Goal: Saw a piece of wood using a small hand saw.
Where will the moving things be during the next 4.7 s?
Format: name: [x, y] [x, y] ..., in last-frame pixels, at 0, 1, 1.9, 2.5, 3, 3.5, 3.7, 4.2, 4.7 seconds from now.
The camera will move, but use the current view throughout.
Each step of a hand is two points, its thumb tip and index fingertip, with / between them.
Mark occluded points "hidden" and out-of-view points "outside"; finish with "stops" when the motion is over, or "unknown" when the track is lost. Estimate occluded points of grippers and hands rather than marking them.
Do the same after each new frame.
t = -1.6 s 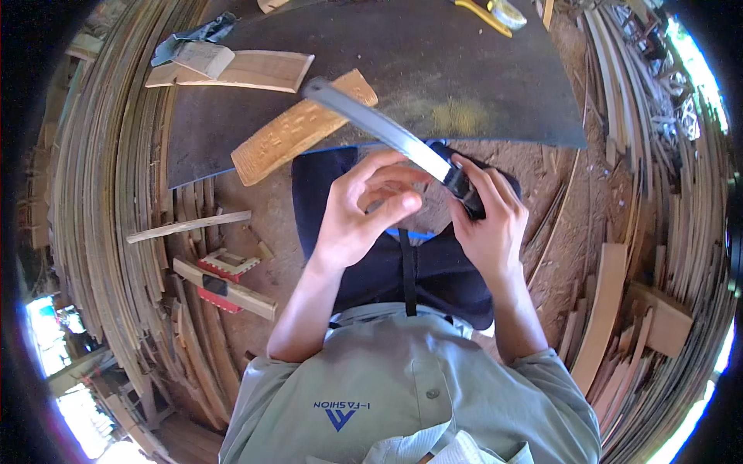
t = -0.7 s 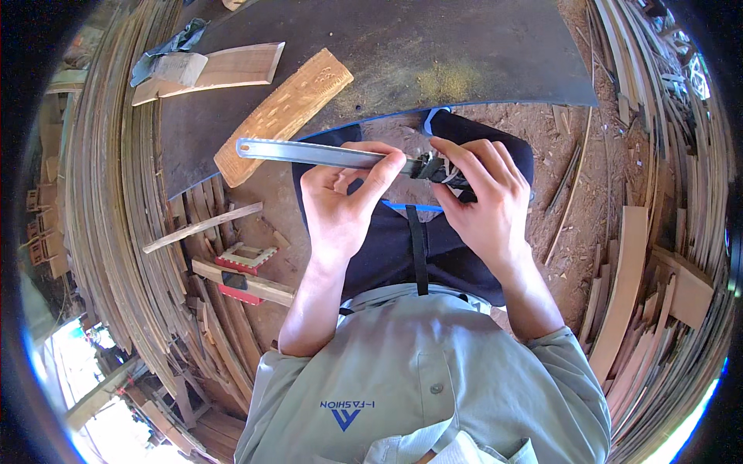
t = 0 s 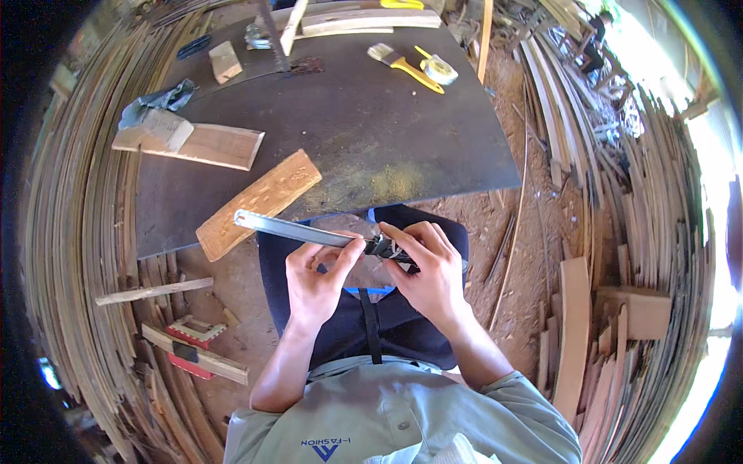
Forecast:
small hand saw with black handle: [346, 241] [301, 250] [316, 253] [323, 256] [321, 256] [326, 252] [330, 248] [351, 188] [274, 191]
left hand: [357, 247]/[355, 236] [316, 253]/[317, 245] [324, 256]/[324, 245] [308, 249]/[309, 239] [294, 249]/[297, 237] [294, 245]/[297, 239] [297, 240]/[301, 234] [367, 273]/[359, 231] [303, 260]/[302, 239]
right hand: [390, 260]/[385, 225] [363, 269]/[346, 242] [377, 265]/[361, 245] [375, 265]/[367, 246] [373, 267]/[365, 249] [380, 264]/[372, 244] [384, 264]/[377, 242] [357, 242]/[377, 224] [390, 70]/[401, 74]

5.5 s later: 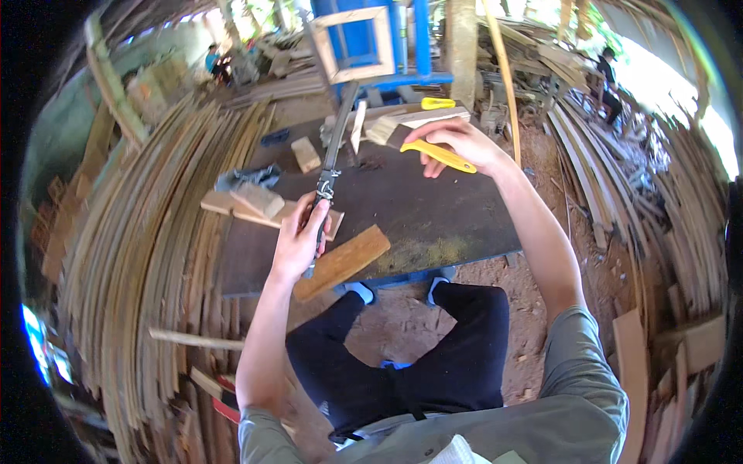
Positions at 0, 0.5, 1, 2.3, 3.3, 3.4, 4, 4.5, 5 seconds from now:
small hand saw with black handle: [330, 162] [367, 158] [368, 181] [358, 238] [367, 263] [374, 260] [338, 278] [356, 279] [379, 295]
yellow-handled paintbrush: [421, 146] [445, 155] [456, 156] [394, 249] [448, 182] [417, 249] [431, 157] stops
left hand: [327, 204]/[332, 203] [355, 205]/[345, 193] [355, 233]/[354, 219] [339, 274]/[329, 248] [358, 317]/[364, 296] [364, 317]/[368, 297] [342, 333]/[338, 317] [354, 334]/[338, 314] [369, 348]/[358, 328]
right hand: [432, 140]/[411, 142] [435, 160]/[427, 153] [449, 164]/[442, 152] [421, 242]/[400, 232] [443, 209]/[434, 200] [429, 270]/[417, 262] [428, 156]/[415, 135] [365, 277]/[363, 270] [394, 285]/[388, 288]

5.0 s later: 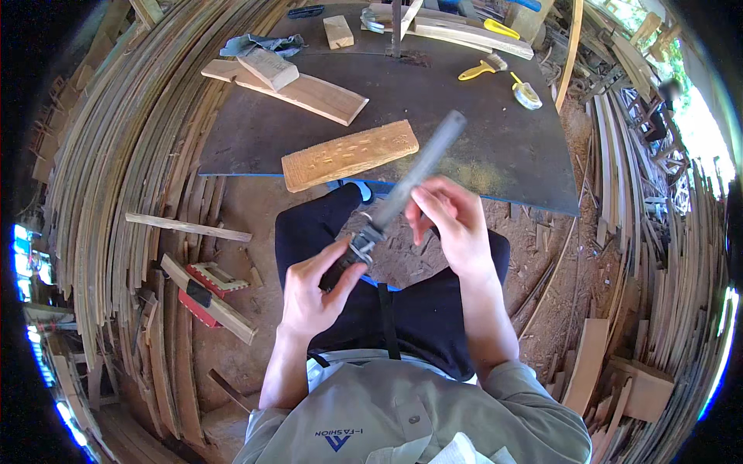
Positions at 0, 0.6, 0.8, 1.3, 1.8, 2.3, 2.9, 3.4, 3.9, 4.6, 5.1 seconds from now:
small hand saw with black handle: [391, 206] [489, 201] [469, 176] [395, 158] [387, 161] [391, 170] [399, 164] [432, 178] [419, 180] [392, 178] [386, 173]
left hand: [363, 269]/[355, 241] [437, 253]/[435, 247] [388, 166]/[375, 135] [380, 160]/[368, 126] [376, 158]/[363, 129] [381, 161]/[362, 125] [376, 161]/[364, 121] [382, 159]/[363, 127] [389, 160]/[361, 126] [377, 162]/[368, 126] [377, 162]/[367, 132]
right hand: [416, 200]/[406, 201] [481, 241]/[457, 239] [462, 216]/[459, 213] [395, 199]/[408, 199] [392, 202]/[404, 203] [393, 211]/[404, 214] [399, 208]/[413, 209] [420, 218]/[430, 218] [408, 219]/[418, 218] [391, 219]/[404, 218] [389, 215]/[402, 215]

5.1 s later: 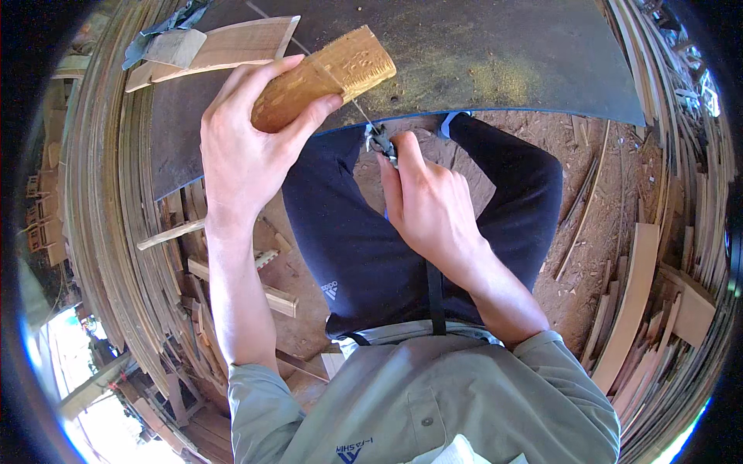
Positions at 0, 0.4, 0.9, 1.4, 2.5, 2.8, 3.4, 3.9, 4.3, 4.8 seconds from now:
small hand saw with black handle: [356, 107] [351, 106] [337, 97] [331, 106] [342, 86] [345, 93] [460, 197] [356, 103] [351, 97] [346, 94]
right hand: [380, 166]/[400, 160] [376, 162]/[395, 156] [367, 155]/[384, 147] [369, 161]/[381, 146] [366, 144]/[389, 140] [365, 144]/[388, 141] [453, 228]/[464, 220] [378, 155]/[401, 152] [372, 150]/[395, 148] [376, 151]/[393, 148]

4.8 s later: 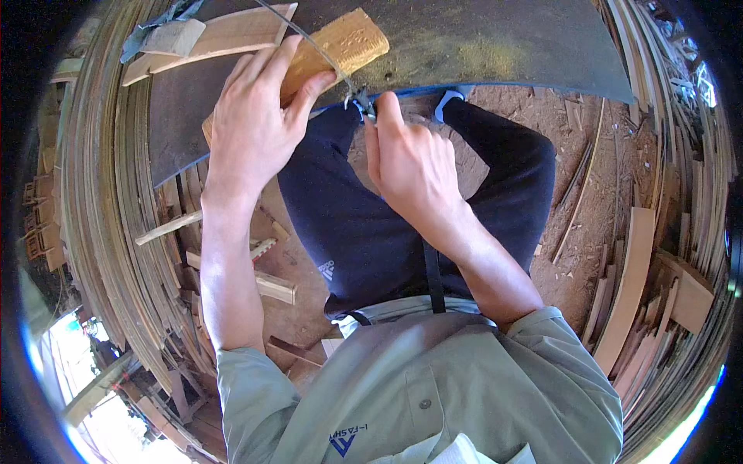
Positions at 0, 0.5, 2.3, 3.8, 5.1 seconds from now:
small hand saw with black handle: [342, 75] [445, 174] [370, 77] [417, 160] [326, 70]
right hand: [371, 127]/[387, 124] [439, 208]/[453, 203] [388, 139]/[406, 135] [426, 199]/[439, 195] [348, 117]/[371, 115]

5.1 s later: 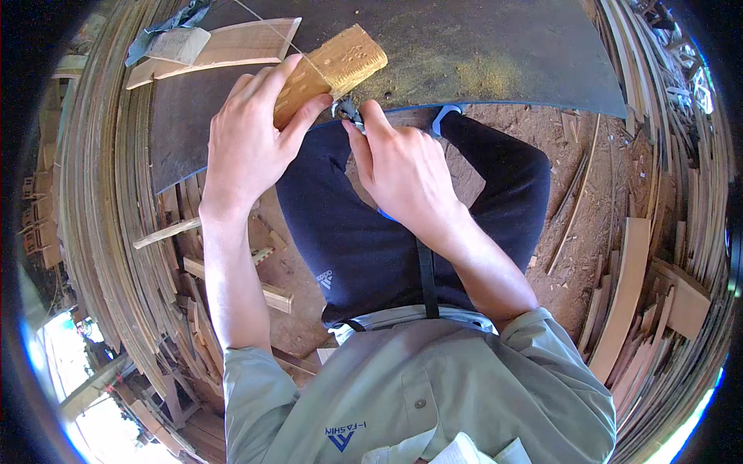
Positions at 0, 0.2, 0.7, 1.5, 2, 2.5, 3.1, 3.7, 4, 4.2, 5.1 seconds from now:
small hand saw with black handle: [330, 85] [332, 85] [479, 191] [344, 99] [344, 101] [449, 153] [336, 88] [344, 102] [342, 87] [340, 89] [455, 183]
right hand: [350, 131]/[372, 130] [354, 134]/[375, 132] [465, 231]/[476, 228] [362, 143]/[384, 140] [361, 144]/[380, 143] [453, 203]/[457, 197] [350, 133]/[372, 134] [357, 141]/[379, 142] [353, 133]/[374, 136] [354, 133]/[375, 137] [447, 221]/[449, 215]

